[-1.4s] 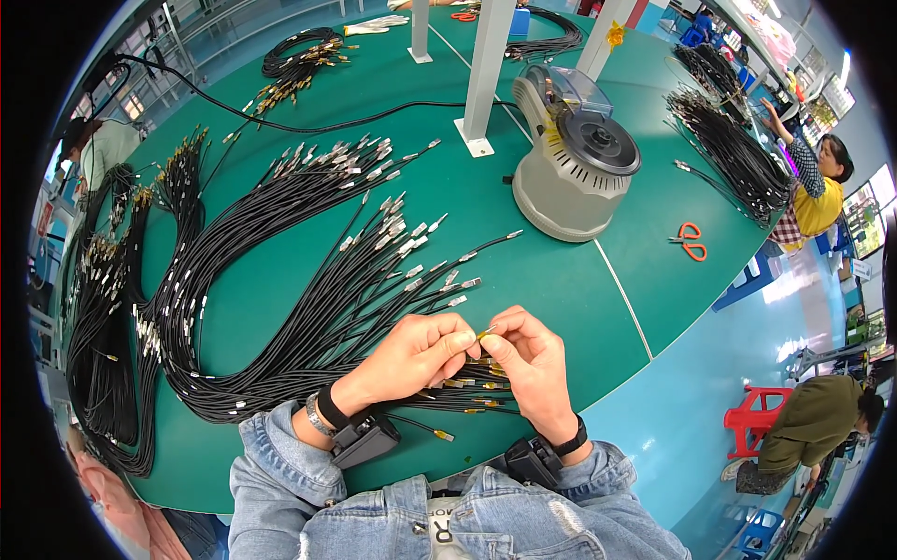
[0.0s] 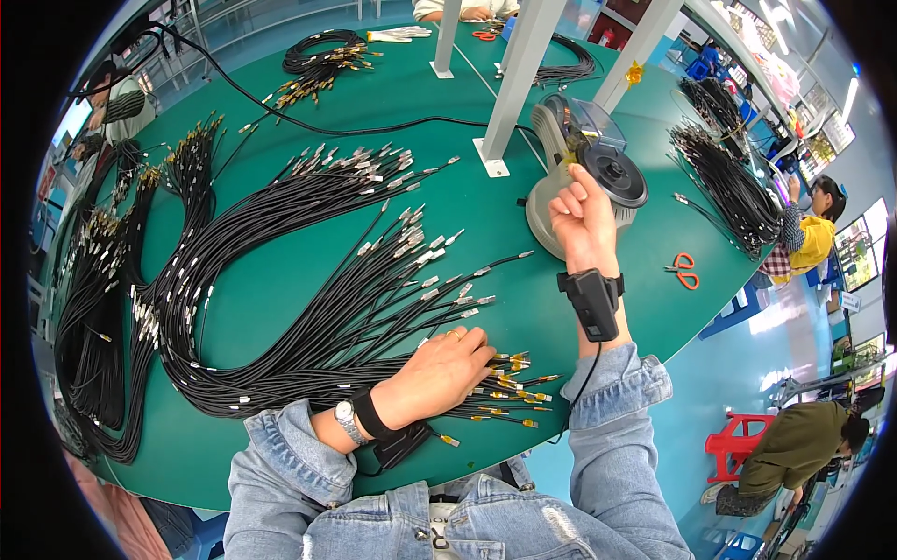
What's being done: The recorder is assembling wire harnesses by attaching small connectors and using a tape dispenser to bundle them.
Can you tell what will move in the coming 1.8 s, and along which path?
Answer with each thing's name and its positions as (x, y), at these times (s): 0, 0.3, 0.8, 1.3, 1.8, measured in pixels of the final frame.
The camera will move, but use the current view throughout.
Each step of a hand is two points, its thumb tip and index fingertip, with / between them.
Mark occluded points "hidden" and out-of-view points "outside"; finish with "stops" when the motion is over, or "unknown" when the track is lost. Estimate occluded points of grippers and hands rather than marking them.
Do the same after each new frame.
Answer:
black cable with yellow-taped connector: (496, 358) (498, 345) (499, 340) (499, 340) hidden
black cable with silver connector: (457, 316) (457, 316) (457, 316) (480, 320) (490, 335)
small piece of yellow tape: (572, 160) (596, 163) (633, 154) (536, 324) (501, 346)
left hand: (486, 374)/(488, 354) (487, 365)/(483, 348) (440, 324)/(439, 314) (472, 326)/(471, 313) (480, 343)/(484, 333)
right hand: (579, 167)/(571, 166) (600, 173)/(585, 168) (621, 170)/(632, 158) (534, 338)/(532, 338) (499, 355)/(498, 361)

